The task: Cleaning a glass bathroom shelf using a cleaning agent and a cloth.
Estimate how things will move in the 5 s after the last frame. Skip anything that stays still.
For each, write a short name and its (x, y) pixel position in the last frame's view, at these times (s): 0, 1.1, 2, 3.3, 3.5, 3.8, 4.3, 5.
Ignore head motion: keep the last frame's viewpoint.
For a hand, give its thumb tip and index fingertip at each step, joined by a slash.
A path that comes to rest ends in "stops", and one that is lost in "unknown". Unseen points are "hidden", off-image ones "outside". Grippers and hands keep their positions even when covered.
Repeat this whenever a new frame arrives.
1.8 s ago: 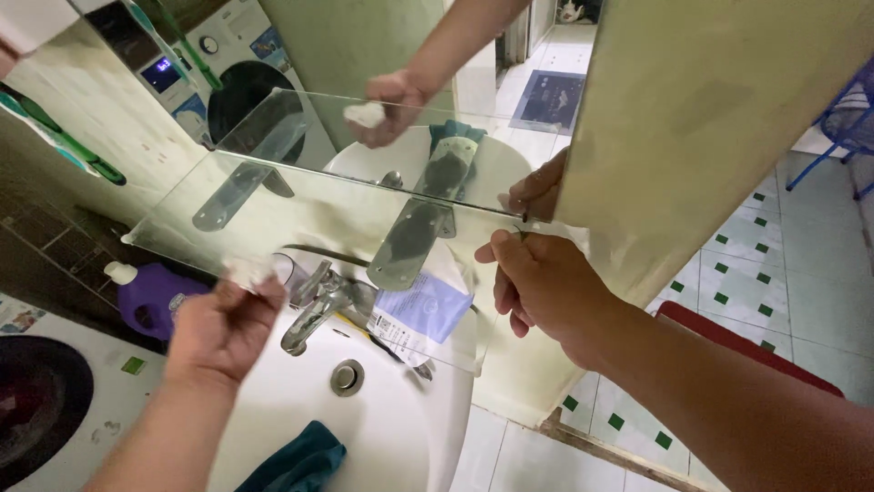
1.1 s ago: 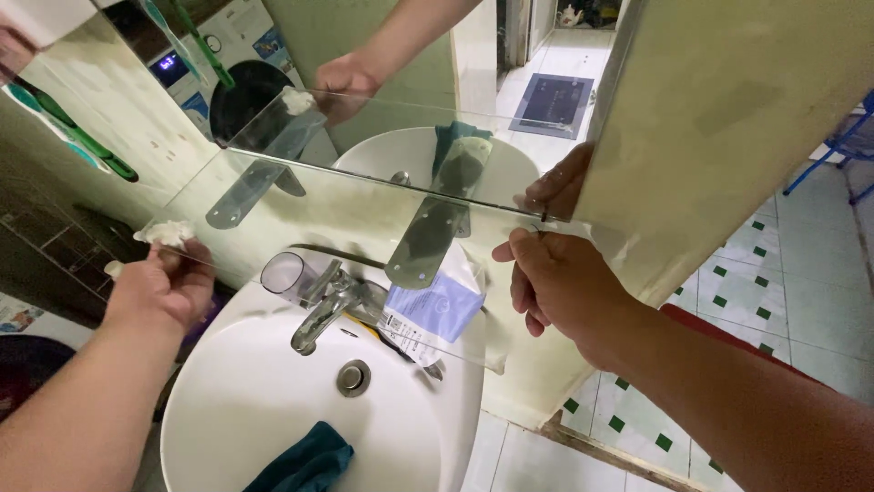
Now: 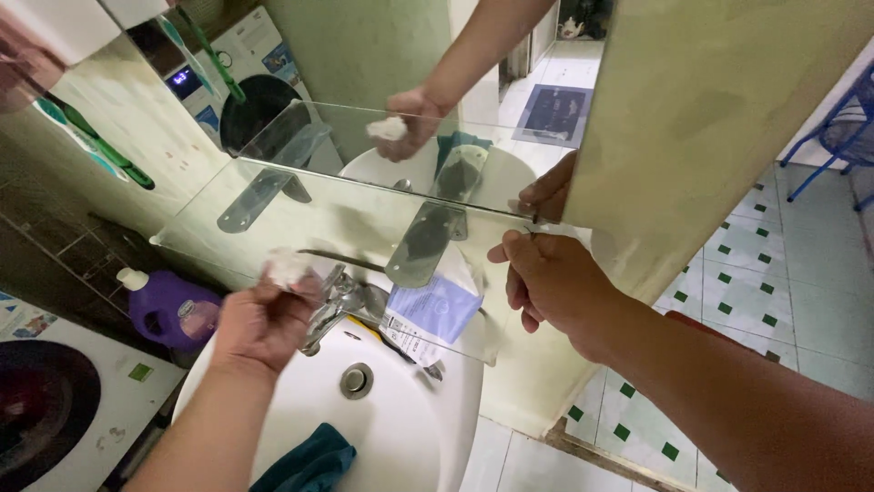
crumpled white tissue: (287, 267) (338, 283) (452, 312) (291, 247) (266, 235) (277, 215) (327, 196) (383, 232)
left hand: (278, 268)/(285, 255) (331, 299)/(326, 279) (442, 331)/(436, 299) (280, 251)/(288, 230) (262, 247)/(258, 226) (273, 223)/(273, 208) (318, 198)/(324, 188) (379, 239)/(403, 218)
right hand: (512, 236)/(492, 269) (519, 236)/(501, 272) (516, 237)/(498, 266) (496, 241)/(503, 229) stops

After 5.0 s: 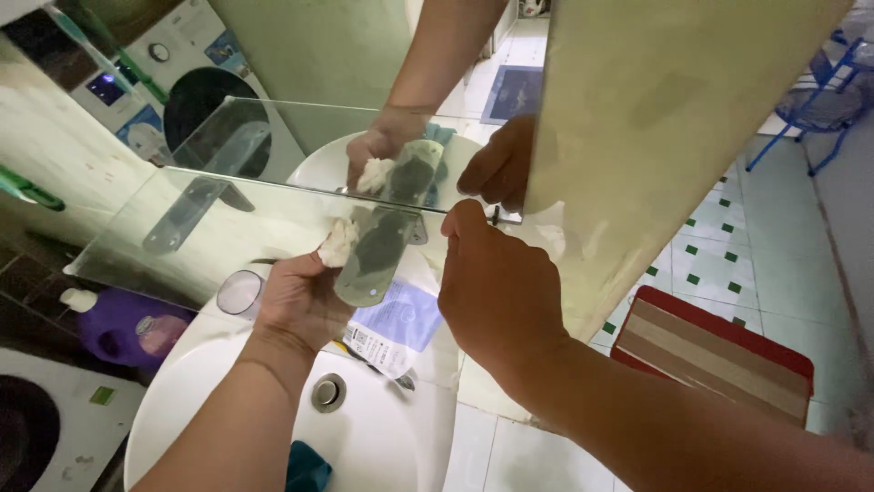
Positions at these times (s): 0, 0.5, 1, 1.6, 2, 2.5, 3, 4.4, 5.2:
crumpled white tissue: (337, 242) (220, 270) (268, 242) (267, 227) (224, 216) (340, 229) (320, 288) (360, 339) (434, 229)
left hand: (332, 250)/(359, 224) (217, 290)/(214, 272) (270, 240)/(266, 229) (263, 244)/(265, 219) (215, 214)/(212, 204) (335, 236)/(354, 220) (306, 291)/(336, 270) (341, 341)/(356, 325) (430, 234)/(428, 213)
right hand: (452, 243)/(453, 238) (450, 244)/(453, 236) (449, 242)/(450, 236) (450, 245)/(449, 241) (448, 241)/(451, 234) (447, 242)/(447, 236) (450, 243)/(453, 235) (452, 235)/(458, 230) (582, 342)/(572, 333)

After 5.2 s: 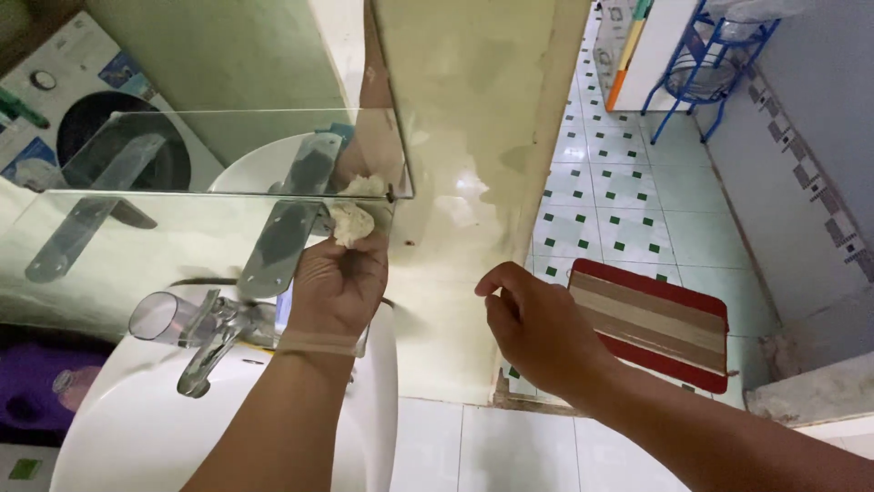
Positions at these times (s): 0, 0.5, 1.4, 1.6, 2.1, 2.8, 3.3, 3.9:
crumpled white tissue: (351, 221) (379, 252) (269, 325) (210, 317) (344, 306) (342, 228) (364, 244) (379, 252)
left hand: (346, 226)/(344, 206) (380, 267)/(388, 231) (268, 341)/(266, 306) (213, 337)/(200, 306) (348, 329)/(324, 298) (345, 245)/(331, 224) (364, 273)/(352, 244) (383, 273)/(376, 233)
right hand: (494, 303)/(487, 297) (458, 322)/(455, 314) (423, 356)/(421, 355) (425, 360)/(418, 355) (436, 358)/(429, 352) (476, 330)/(471, 327) (468, 336)/(462, 335) (465, 335)/(459, 332)

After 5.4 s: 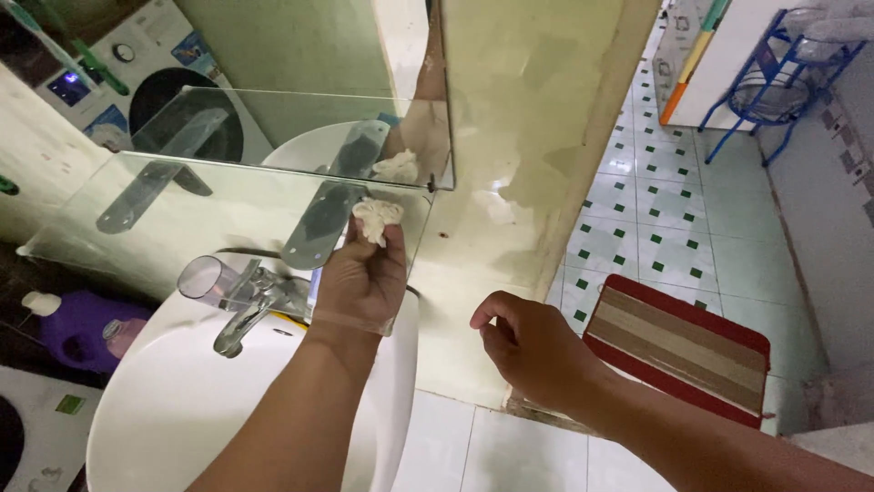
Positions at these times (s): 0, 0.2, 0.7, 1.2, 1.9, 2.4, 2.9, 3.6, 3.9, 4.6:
crumpled white tissue: (376, 217) (381, 204) (399, 227) (392, 300) (262, 274) (148, 260) (95, 254) (111, 222) (134, 197) (87, 248)
left hand: (376, 232)/(364, 211) (383, 225)/(369, 207) (396, 249)/(390, 225) (377, 315)/(382, 283) (254, 295)/(247, 270) (145, 276)/(131, 253) (93, 266)/(88, 246) (124, 242)/(101, 223) (136, 216)/(134, 197) (95, 263)/(85, 236)
right hand: (485, 330)/(477, 335) (491, 329)/(483, 332) (489, 331)/(481, 334) (457, 354)/(454, 351) (405, 250)/(394, 235) (340, 249)/(340, 251) (325, 233)/(327, 221) (330, 237)/(321, 213) (335, 248)/(327, 218) (346, 256)/(343, 237)

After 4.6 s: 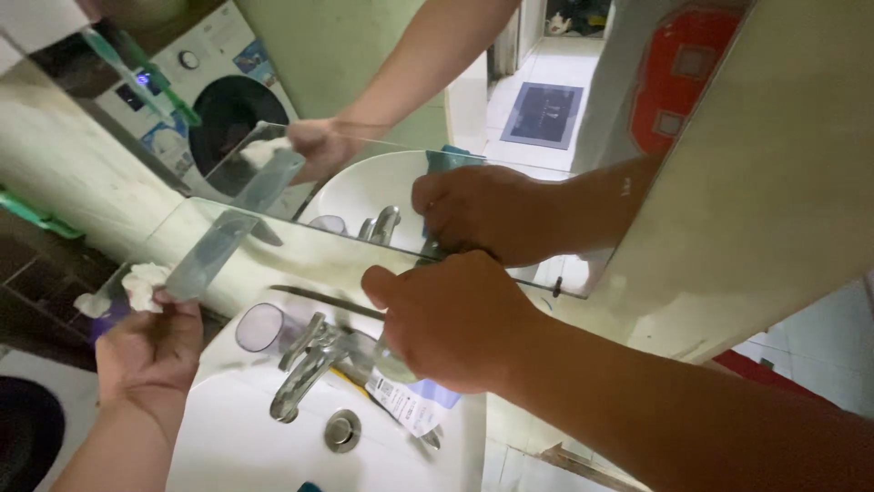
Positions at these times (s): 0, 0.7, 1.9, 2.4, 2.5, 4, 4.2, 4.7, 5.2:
crumpled white tissue: (145, 286) (246, 351) (348, 366) (358, 335) (361, 329) (372, 299) (353, 329) (266, 295) (331, 255)
left hand: (152, 303)/(144, 272) (245, 382)/(244, 340) (333, 380)/(335, 350) (353, 353)/(352, 320) (363, 357)/(361, 308) (368, 320)/(370, 282) (350, 347)/(357, 314) (248, 299)/(259, 284) (327, 269)/(328, 245)
right hand: (426, 344)/(425, 324) (404, 318)/(398, 308) (462, 365)/(435, 352) (472, 362)/(440, 355) (473, 362)/(434, 351) (466, 365)/(425, 353) (468, 359)/(431, 348) (471, 357)/(425, 343) (465, 362)/(425, 342)

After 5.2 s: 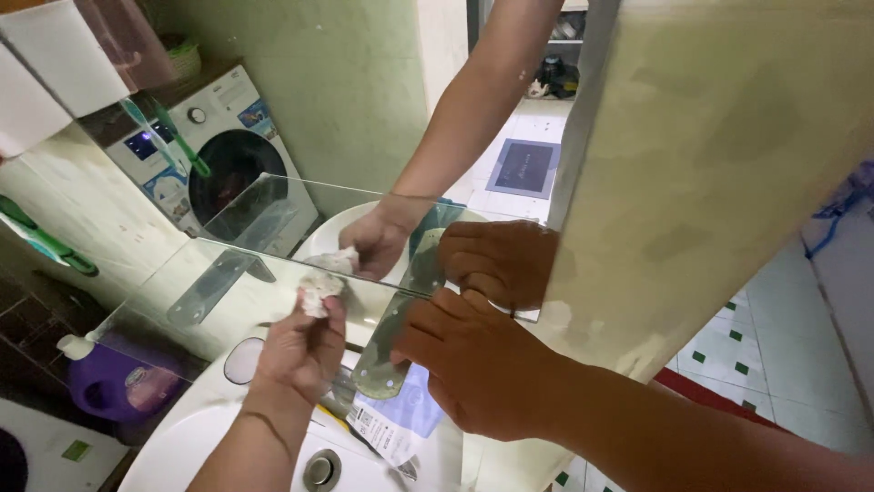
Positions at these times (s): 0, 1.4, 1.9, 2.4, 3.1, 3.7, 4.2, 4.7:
crumpled white tissue: (320, 290) (193, 345) (144, 324) (159, 290) (167, 271) (115, 313) (116, 307) (122, 308)
left hand: (316, 303)/(317, 280) (184, 352)/(187, 338) (138, 337)/(138, 323) (143, 301)/(160, 290) (148, 289)/(166, 276) (98, 329)/(101, 313) (100, 318)/(107, 300) (123, 319)/(122, 303)

